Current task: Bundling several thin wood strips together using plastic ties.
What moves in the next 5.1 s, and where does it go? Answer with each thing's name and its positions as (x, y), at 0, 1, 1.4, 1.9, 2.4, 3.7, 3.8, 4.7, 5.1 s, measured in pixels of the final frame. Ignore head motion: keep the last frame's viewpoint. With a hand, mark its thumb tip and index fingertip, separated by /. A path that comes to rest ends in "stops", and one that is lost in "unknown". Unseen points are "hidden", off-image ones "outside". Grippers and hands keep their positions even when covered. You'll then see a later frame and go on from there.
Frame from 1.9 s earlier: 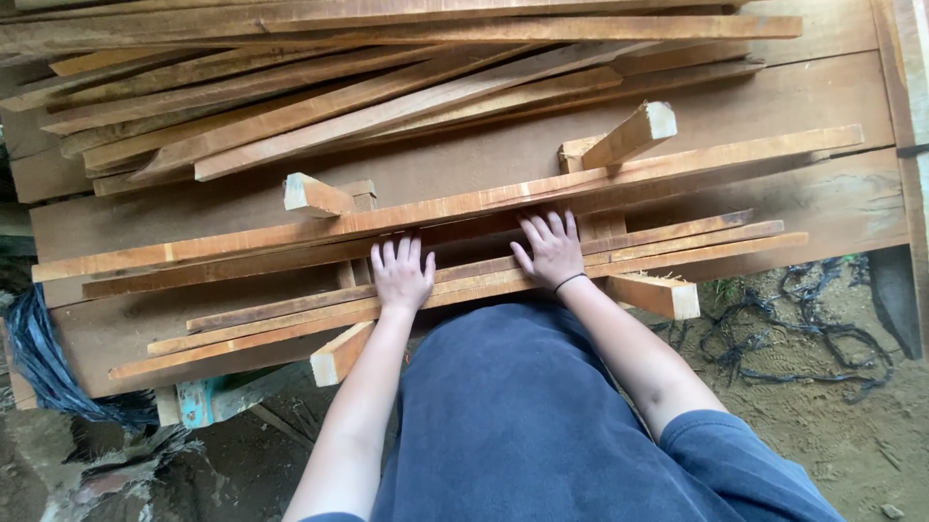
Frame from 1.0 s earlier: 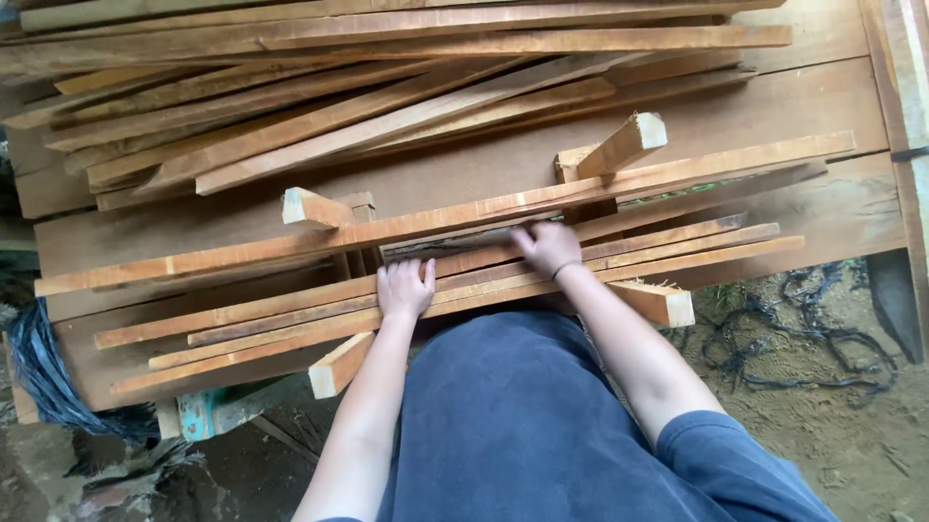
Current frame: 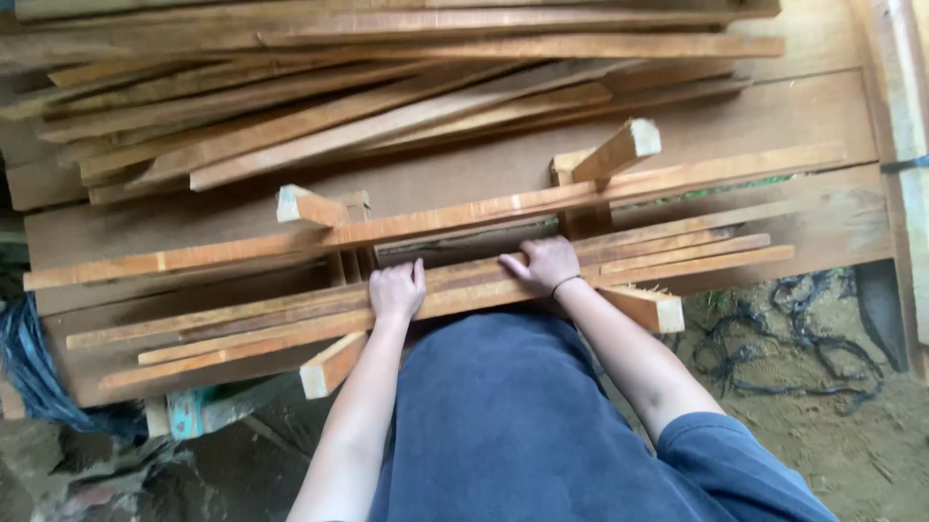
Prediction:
long orange wood strip: (457, 215) (462, 257) (477, 309) (470, 299) (469, 300) (465, 305) stops
left hand: (419, 263)/(411, 278) (413, 282)/(400, 257) (412, 346)/(412, 319) (423, 328)/(420, 308) (429, 324)/(425, 309) (424, 329)/(423, 307) (428, 335)/(425, 309) (428, 333)/(429, 312) (439, 273)/(427, 259)
right hand: (507, 261)/(528, 257) (515, 261)/(525, 233) (539, 315)/(540, 294) (530, 307)/(531, 290) (528, 307)/(528, 290) (517, 317)/(513, 286) (520, 319)/(519, 290) (519, 313)/(513, 294) (500, 266)/(507, 243)

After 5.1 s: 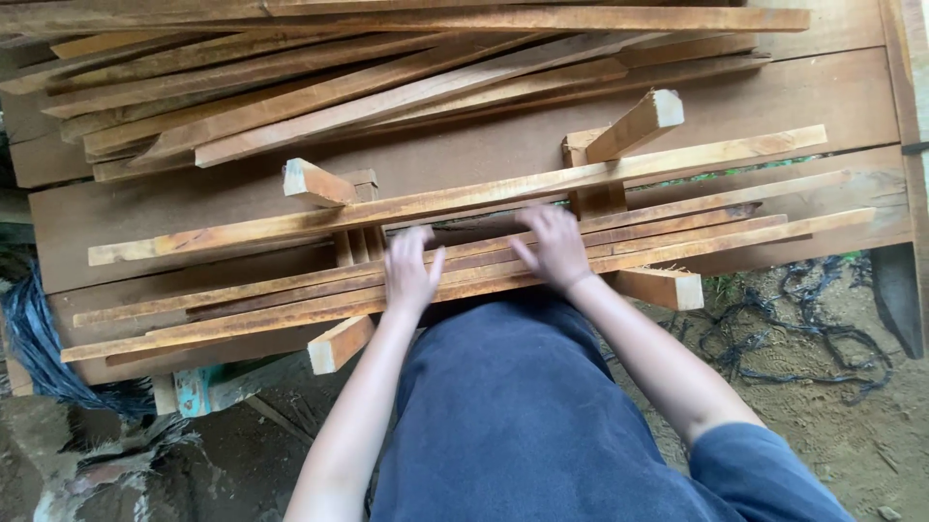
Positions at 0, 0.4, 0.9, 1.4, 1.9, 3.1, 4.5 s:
thin yellowish wood strip: (467, 196) (474, 212) (486, 260) (481, 273) stops
thin reddish-brown wood strip: hidden (463, 197) (463, 197) (463, 197) (464, 195) (469, 270) (467, 264)
short pale wood strip: hidden hidden hidden hidden hidden (459, 209) (464, 243)
left hand: (445, 248)/(433, 234) (420, 236)/(414, 212) (441, 275)/(431, 260) (444, 283)/(431, 277) (431, 223)/(413, 187) (438, 269)/(430, 272) (443, 252)/(424, 244)
right hand: (509, 240)/(516, 217) (523, 219)/(520, 193) (515, 263)/(523, 244) (509, 284)/(520, 259) (505, 214)/(509, 173) (512, 261)/(517, 256) (504, 242)/(517, 223)

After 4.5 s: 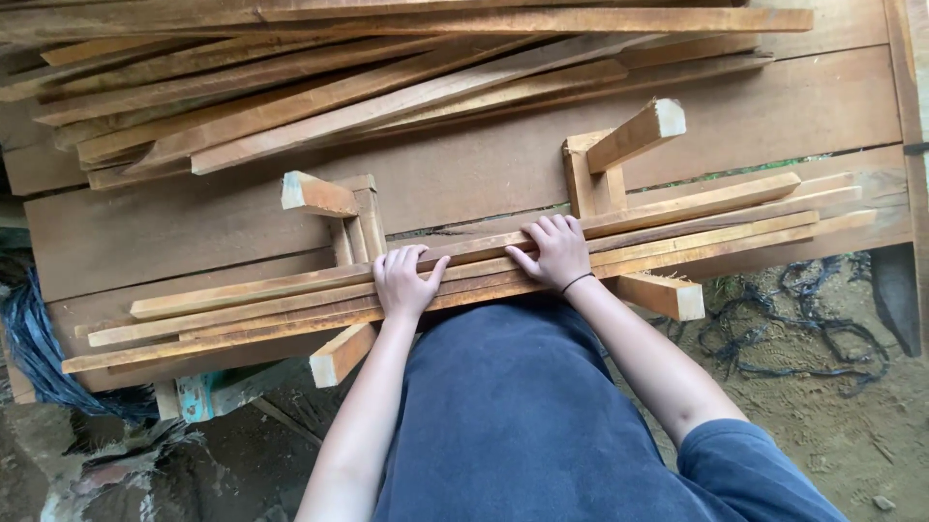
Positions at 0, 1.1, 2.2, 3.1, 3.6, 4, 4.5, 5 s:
bundle of thin wood strips: (472, 271) (471, 271) (466, 252) (468, 203) (468, 204) (468, 207) (478, 206) (484, 211)
left hand: (447, 259)/(427, 250) (416, 304)/(422, 252) (426, 263)/(411, 282) (448, 232)/(401, 191) (433, 250)/(400, 186) (430, 251)/(400, 188) (412, 250)/(403, 188) (425, 249)/(405, 186)
right hand: (509, 248)/(522, 229) (538, 288)/(517, 231) (535, 270)/(517, 210) (535, 229)/(526, 160) (533, 229)/(528, 160) (529, 228)/(530, 162) (535, 225)/(533, 160) (539, 222)/(533, 161)

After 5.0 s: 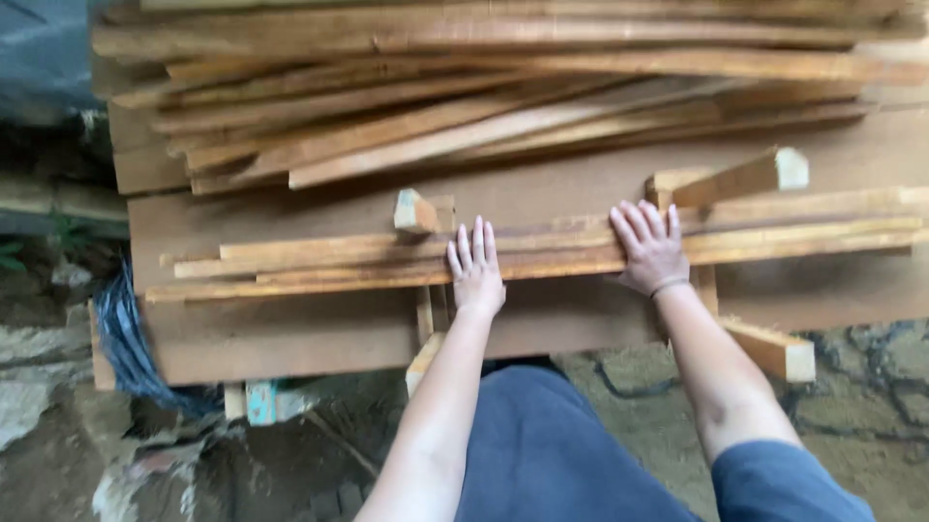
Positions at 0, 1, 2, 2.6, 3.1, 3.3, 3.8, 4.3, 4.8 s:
bundle of thin wood strips: (549, 251) (477, 251) (490, 213) stops
dark blue plastic tie: hidden hidden (203, 309) (211, 277) (364, 177) (390, 180) (442, 216) (375, 272) (370, 201)
left hand: (497, 287)/(486, 226) (406, 273)/(394, 247) (216, 351)/(212, 347) (212, 342)/(212, 340) (338, 276)/(346, 275) (351, 273)/(372, 261) (360, 265)/(392, 254) (390, 288)/(418, 316) (367, 256)/(373, 277)
right hand: (611, 267)/(612, 210) (407, 269)/(404, 259) (197, 327)/(223, 309) (210, 292)/(224, 289) (326, 173)/(344, 176) (376, 187)/(381, 187) (397, 205)/(397, 210) (345, 218)/(347, 217) (371, 203)/(379, 216)

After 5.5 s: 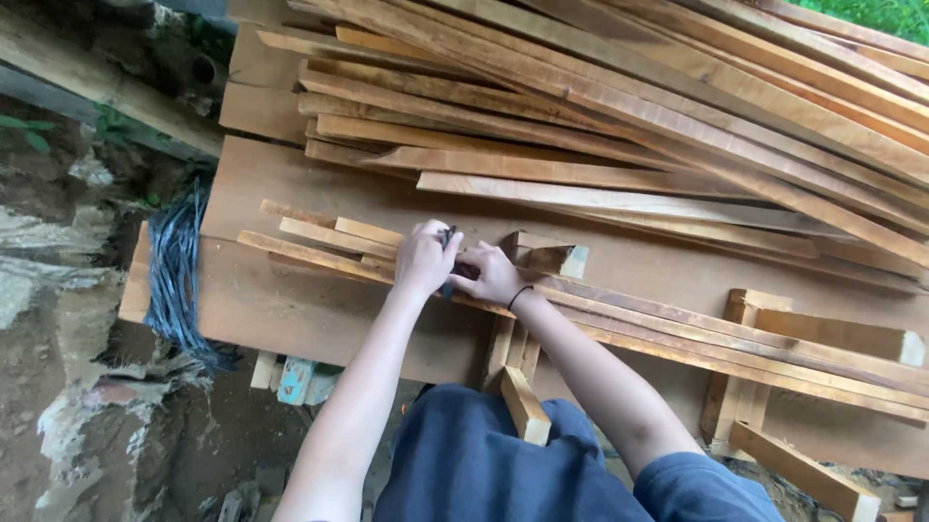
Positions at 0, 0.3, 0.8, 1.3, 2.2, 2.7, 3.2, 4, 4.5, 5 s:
left hand: (459, 237)/(446, 240) (466, 258)/(451, 251) (452, 254)/(454, 259) (459, 259)/(455, 267) (453, 297)/(453, 320) (444, 266)/(445, 294) (459, 244)/(461, 250) (444, 283)/(446, 293) (448, 291)/(457, 303) (444, 280)/(445, 290)
right hand: (452, 279)/(456, 268) (458, 253)/(456, 258) (462, 259)/(454, 246) (473, 267)/(467, 268) (465, 238)/(470, 250) (463, 229)/(466, 248) (463, 235)/(468, 248) (460, 251)/(474, 266) (450, 239)/(451, 251) (456, 241)/(452, 252)

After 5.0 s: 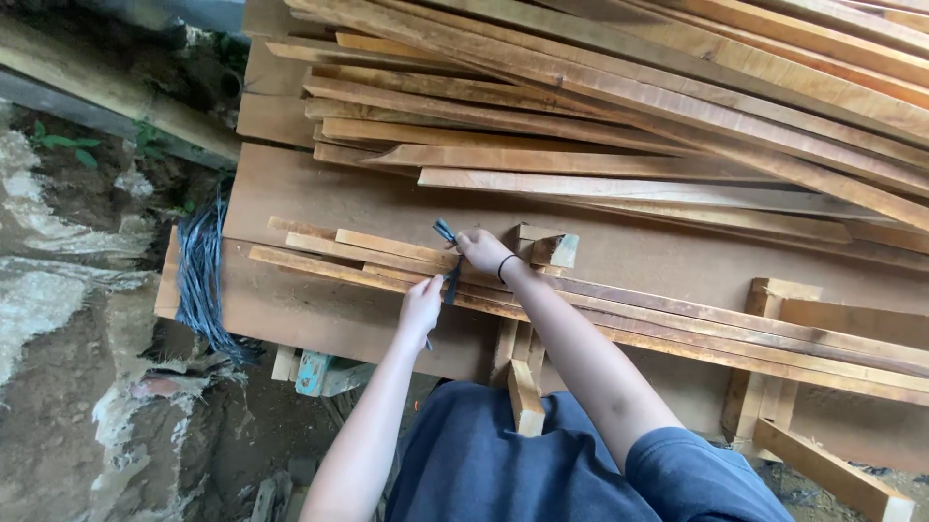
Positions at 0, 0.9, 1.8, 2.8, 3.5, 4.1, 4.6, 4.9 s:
left hand: (440, 278)/(444, 287) (447, 206)/(449, 228) (453, 250)/(449, 247) (455, 249)/(451, 258) (452, 244)/(449, 254) (445, 225)/(447, 232) (420, 237)/(423, 225) (376, 273)/(387, 261)
right hand: (452, 239)/(450, 249) (450, 246)/(450, 253) (451, 237)/(451, 240) (466, 263)/(466, 262) (455, 251)/(460, 245) (460, 261)/(462, 266) (474, 262)/(456, 251) (470, 256)/(458, 246)

